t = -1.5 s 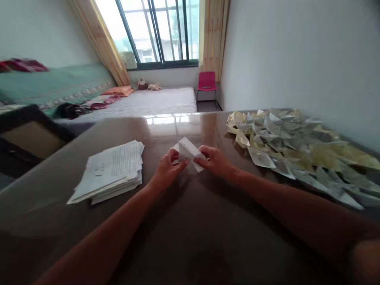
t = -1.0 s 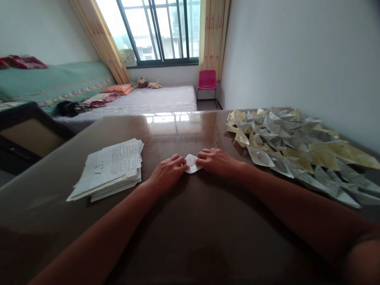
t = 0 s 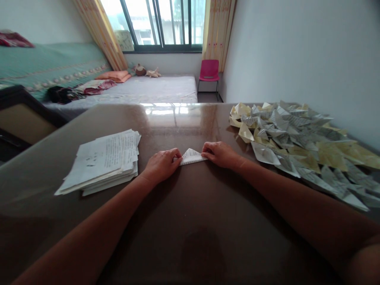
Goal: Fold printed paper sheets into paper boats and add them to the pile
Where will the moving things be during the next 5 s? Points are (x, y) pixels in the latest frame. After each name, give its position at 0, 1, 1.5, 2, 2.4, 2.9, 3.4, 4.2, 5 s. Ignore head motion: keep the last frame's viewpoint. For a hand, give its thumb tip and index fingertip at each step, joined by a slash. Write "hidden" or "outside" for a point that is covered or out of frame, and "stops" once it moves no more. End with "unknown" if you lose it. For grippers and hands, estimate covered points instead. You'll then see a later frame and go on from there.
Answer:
folded white printed paper: (191, 157) (193, 155) (193, 157) (190, 161) (194, 163) (197, 163) (195, 165) (191, 167) (185, 167)
left hand: (182, 159)/(180, 160) (186, 170)/(194, 162) (176, 171)/(178, 171) (184, 164)/(186, 162) (192, 166)/(191, 167) (192, 171)/(192, 172) (192, 169)/(191, 168) (193, 167)/(191, 159) (191, 159)/(186, 160)
right hand: (203, 154)/(204, 154) (204, 165)/(199, 162) (214, 163)/(214, 165) (201, 161)/(201, 160) (201, 155)/(201, 156) (201, 162)/(202, 161) (209, 167)/(201, 165) (201, 160)/(201, 160) (199, 160)/(196, 159)

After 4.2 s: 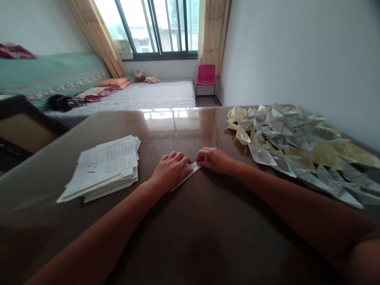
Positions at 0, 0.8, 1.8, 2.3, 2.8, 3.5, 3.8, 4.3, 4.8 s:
folded white printed paper: (190, 170) (184, 171) (186, 166) (191, 159) (192, 174) (189, 172) (196, 169) stops
left hand: (192, 171)/(190, 163) (189, 162)/(185, 164) (186, 159)/(185, 157) (191, 168)/(193, 167) (179, 173)/(186, 179) (181, 161)/(184, 162) (195, 172)/(194, 171) (192, 166)/(191, 166) (194, 167)/(192, 167)
right hand: (200, 163)/(199, 163) (197, 163)/(194, 163) (198, 163)/(204, 166) (195, 169)/(199, 178) (206, 160)/(198, 159) (202, 165)/(200, 162) (202, 162)/(202, 163) (211, 166)/(202, 165) (203, 163)/(200, 164)

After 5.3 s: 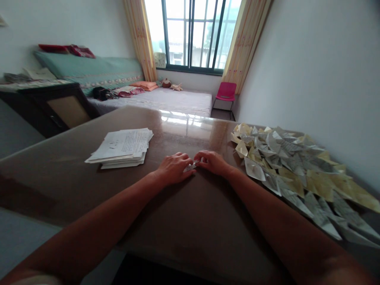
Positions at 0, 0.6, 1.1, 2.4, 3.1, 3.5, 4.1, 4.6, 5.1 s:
folded white printed paper: (191, 167) (193, 167) (195, 166) (193, 151) (189, 150) (191, 156) (195, 159) (192, 161) (194, 165)
left hand: (195, 171)/(192, 166) (190, 169)/(190, 169) (191, 167)/(189, 167) (183, 147)/(181, 154) (188, 151)/(191, 142) (191, 154)/(192, 150) (193, 159)/(196, 150) (191, 154)/(194, 152) (190, 161)/(194, 155)
right hand: (197, 165)/(196, 161) (197, 164)/(196, 167) (197, 165)/(193, 165) (203, 152)/(206, 158) (194, 156)/(198, 167) (191, 155)/(193, 149) (193, 157)/(194, 156) (195, 158)/(195, 156) (196, 160)/(197, 157)

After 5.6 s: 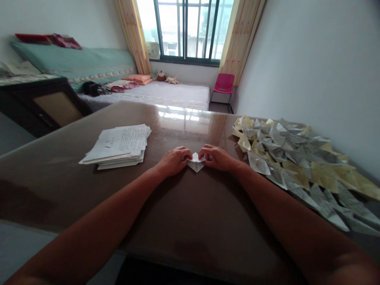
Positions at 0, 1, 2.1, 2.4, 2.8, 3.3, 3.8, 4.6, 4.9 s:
left hand: (186, 161)/(191, 161) (195, 167)/(198, 165) (194, 171)/(195, 170) (191, 166)/(194, 166) (190, 159)/(193, 159) (189, 158)/(191, 154) (191, 162)/(199, 160) (192, 163)/(194, 164) (195, 165)/(196, 157)
right hand: (206, 163)/(200, 160) (204, 159)/(193, 157) (205, 167)/(197, 166) (206, 164)/(202, 164) (201, 158)/(203, 160) (199, 157)/(205, 160) (200, 157)/(201, 155) (198, 158)/(202, 156) (197, 164)/(198, 161)

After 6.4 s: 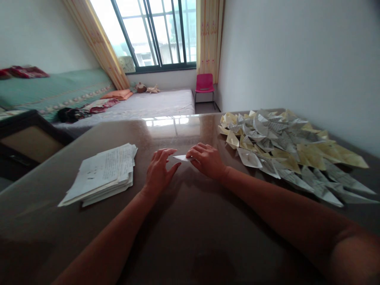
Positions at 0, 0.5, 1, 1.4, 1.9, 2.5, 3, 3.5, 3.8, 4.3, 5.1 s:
folded white printed paper: (183, 158) (188, 168) (187, 164) (188, 166) (188, 164) (188, 164) (187, 164) (187, 165) (185, 164) (185, 164) (182, 161)
left hand: (179, 163)/(177, 153) (181, 173)/(184, 172) (181, 164)/(183, 162) (182, 171)/(183, 172) (183, 168)/(184, 171) (182, 165)/(184, 160) (183, 170)/(188, 166) (177, 175)/(182, 170) (177, 175)/(181, 174) (179, 166)/(179, 167) (179, 158)/(184, 160)
right hand: (189, 159)/(188, 159) (197, 172)/(192, 172) (194, 166)/(195, 166) (201, 169)/(198, 170) (195, 165)/(196, 166) (196, 162)/(195, 162) (194, 163)/(192, 164) (200, 172)/(199, 174) (195, 174)/(196, 176) (187, 167)/(184, 166) (186, 161)/(184, 160)

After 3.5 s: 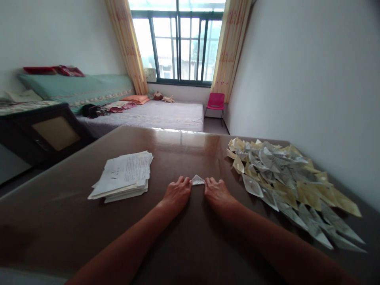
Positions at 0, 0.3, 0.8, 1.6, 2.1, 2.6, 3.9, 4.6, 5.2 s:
folded white printed paper: (197, 181) (196, 180) (196, 180) (194, 177) (191, 170) (193, 171) (195, 172) (194, 171) (192, 170)
left hand: (188, 189)/(192, 184) (189, 189)/(191, 188) (191, 181)/(191, 182) (192, 174)/(195, 176) (192, 173)/(193, 165) (192, 173)/(196, 163) (191, 175)/(192, 169) stops
right hand: (209, 190)/(206, 191) (204, 191)/(204, 192) (197, 183)/(194, 182) (197, 177)/(195, 175) (195, 177)/(189, 168) (194, 176)/(191, 171) (198, 174)/(197, 172) (196, 173)/(198, 170) (197, 170)/(193, 167)

